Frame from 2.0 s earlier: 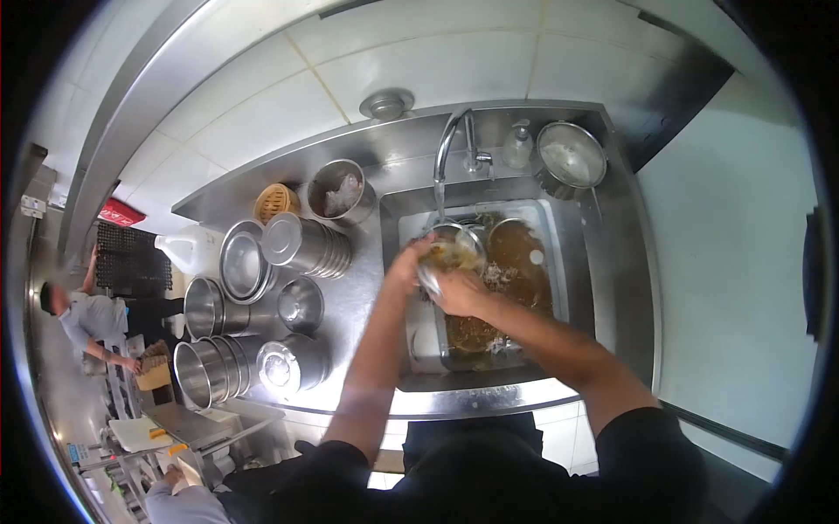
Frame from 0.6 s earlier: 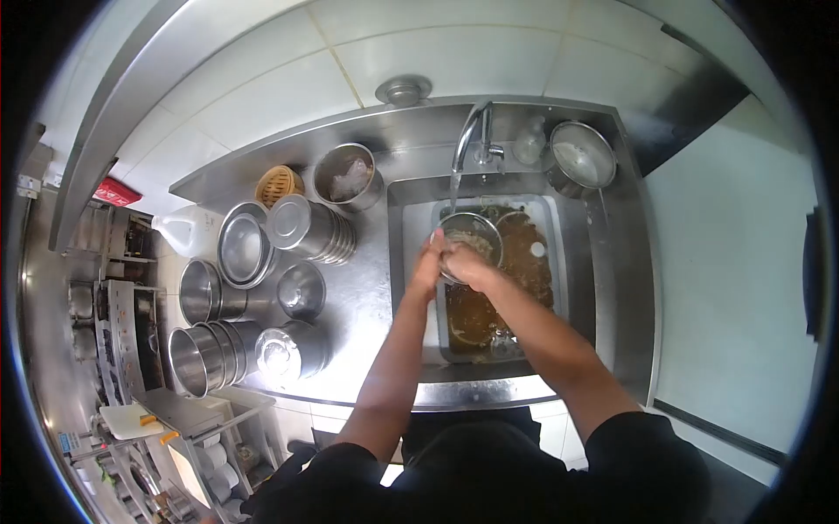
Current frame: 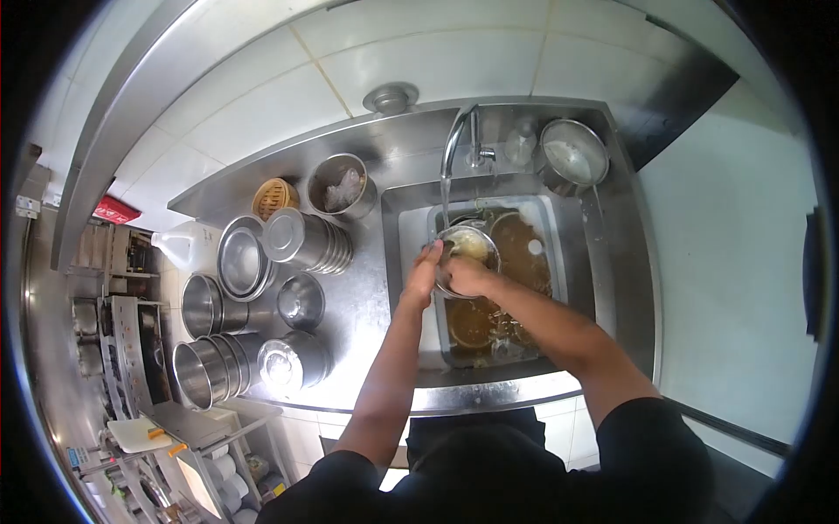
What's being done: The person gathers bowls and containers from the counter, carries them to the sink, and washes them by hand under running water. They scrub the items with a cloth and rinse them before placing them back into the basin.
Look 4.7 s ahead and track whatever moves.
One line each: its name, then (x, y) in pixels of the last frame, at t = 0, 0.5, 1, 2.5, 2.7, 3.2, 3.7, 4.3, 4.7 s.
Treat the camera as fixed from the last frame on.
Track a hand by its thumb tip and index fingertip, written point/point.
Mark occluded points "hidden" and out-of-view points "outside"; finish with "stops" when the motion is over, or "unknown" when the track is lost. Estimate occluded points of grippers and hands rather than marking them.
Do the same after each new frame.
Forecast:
deep steel pot: (465, 259) (468, 283) (445, 268) (471, 209) (471, 200) (438, 197) (451, 225) (448, 244) (434, 204)
pale blue cloth: (446, 262) (451, 269) (457, 278) (563, 162) (563, 148) (576, 162) stops
left hand: (438, 242)/(442, 245) (443, 264)/(450, 274) (456, 296)/(460, 294) (444, 214)/(445, 205) (448, 189)/(442, 183) (432, 191)/(415, 177) (431, 181)/(445, 192) (428, 216)/(436, 200) (401, 211)/(400, 184)
right hand: (454, 275)/(450, 271) (448, 291)/(447, 288) (469, 285)/(463, 268) (561, 177)/(560, 169) (557, 155)/(569, 142) (449, 174)/(435, 172) (476, 185)/(463, 191) (440, 206)/(441, 194) (438, 229)/(433, 233)

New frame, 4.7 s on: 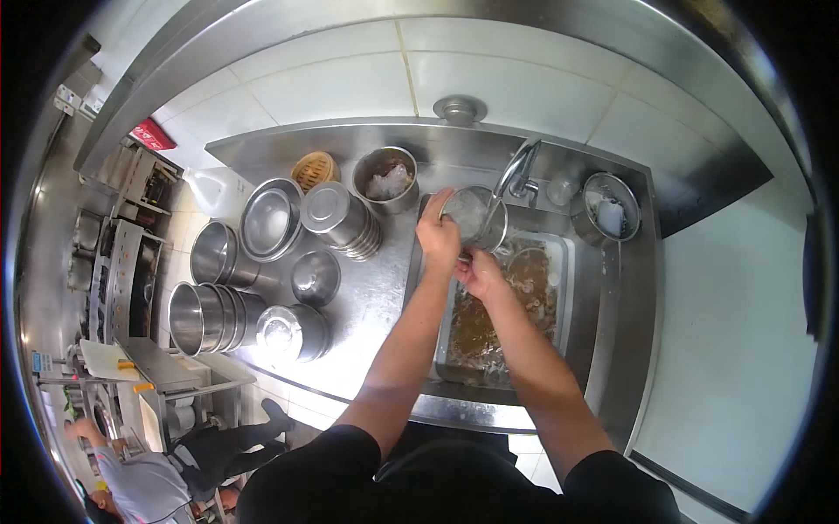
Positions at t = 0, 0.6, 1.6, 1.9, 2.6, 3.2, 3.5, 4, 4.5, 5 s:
deep steel pot: (475, 220) (476, 253) (482, 260) (480, 260) (473, 263) (478, 245) (480, 238) (466, 221) (484, 234) (494, 239)
left hand: (445, 217)/(451, 193) (470, 230)/(455, 219) (493, 240)/(478, 224) (490, 242)/(474, 224) (481, 244)/(468, 230) (463, 246)/(454, 248) (494, 255)/(498, 256) (459, 233)/(430, 203) (452, 223)/(468, 222) (477, 219)/(463, 217)
right hand: (470, 245)/(463, 247) (506, 259)/(502, 264) (508, 265)/(508, 269) (505, 265)/(505, 269) (499, 268)/(498, 272) (508, 248)/(508, 254) (504, 250)/(513, 243) (486, 234)/(490, 225) (456, 237)/(465, 225) (461, 253)/(459, 248)

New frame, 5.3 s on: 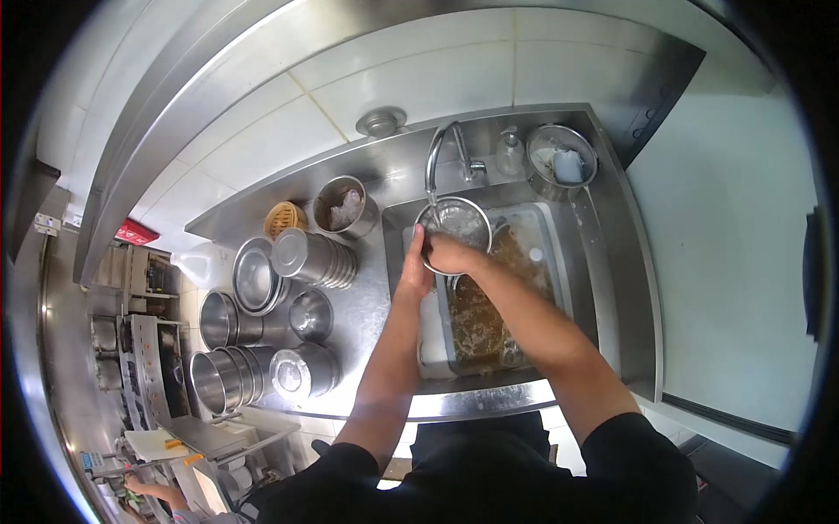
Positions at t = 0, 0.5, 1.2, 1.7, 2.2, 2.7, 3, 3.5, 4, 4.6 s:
deep steel pot: (454, 233) (429, 238) (259, 296) (353, 344) (291, 362) (285, 386) (261, 360) (278, 382) (279, 381) (275, 387)
left hand: (420, 228)/(435, 224) (428, 241)/(397, 220) (286, 340)/(259, 324) (364, 387)/(330, 369) (285, 405)/(239, 380) (292, 426)/(239, 397) (270, 397)/(234, 387) (294, 402)/(269, 401) (299, 399)/(274, 386) (287, 405)/(262, 396)
right hand: (432, 250)/(431, 241) (439, 274)/(436, 272) (468, 171)/(471, 171) (463, 281)/(463, 272) (369, 383)/(370, 367) (291, 364)/(294, 353) (258, 365)/(254, 340) (294, 390)/(285, 360) (385, 367)/(383, 348) (279, 318)/(296, 294)

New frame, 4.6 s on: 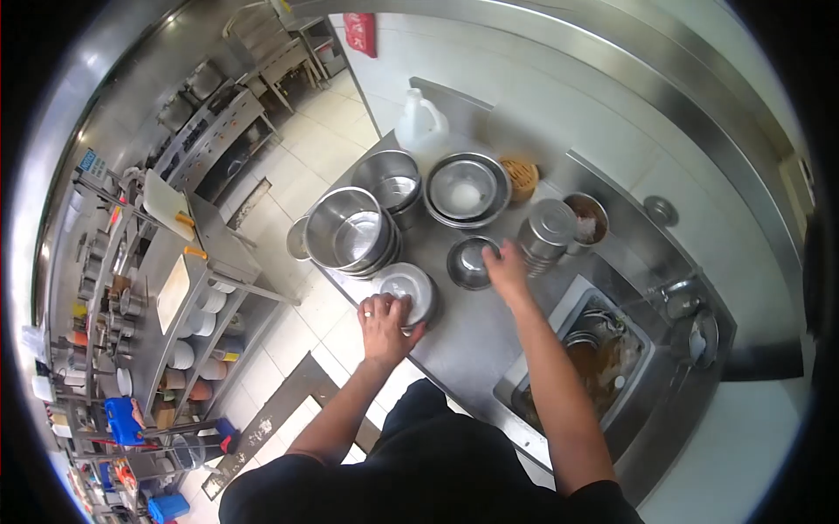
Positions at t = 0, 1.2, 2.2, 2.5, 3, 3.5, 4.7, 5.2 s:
deep steel pot: (402, 293) (432, 259) (451, 175) stops
pale blue cloth: (699, 342) (699, 342) (699, 342) (699, 342) (699, 342) (698, 337) (598, 323) (604, 337)
stack of upside-down steel pots: (410, 300) (442, 270) (457, 197) stops
stack of wide steel bowls: (467, 190) (551, 238) (611, 402) (599, 385) (619, 381) stops
shallow steel bowl: (463, 189) (558, 251) (611, 406) (600, 389) (635, 386) (625, 378) (628, 335) (626, 337)
small steel bowl: (472, 263) (472, 263) (485, 281) (447, 320) (437, 313) stops
curved chrome faucet spout: (673, 288) (673, 288) (673, 288) (673, 288) (681, 272) stops
left hand: (420, 326)/(407, 299) (429, 289)/(427, 254) (488, 297)/(492, 269) (461, 336)/(455, 308) (566, 354)/(573, 337) (614, 364)/(614, 344) (608, 316)/(600, 315) (612, 317)/(600, 317)
right hand: (483, 251)/(501, 245) (575, 282)/(574, 279) (602, 425)/(597, 425) (598, 409)/(596, 412) (647, 323)/(668, 313) (702, 343)/(705, 340) (605, 331)/(607, 323) (605, 344)/(605, 340)

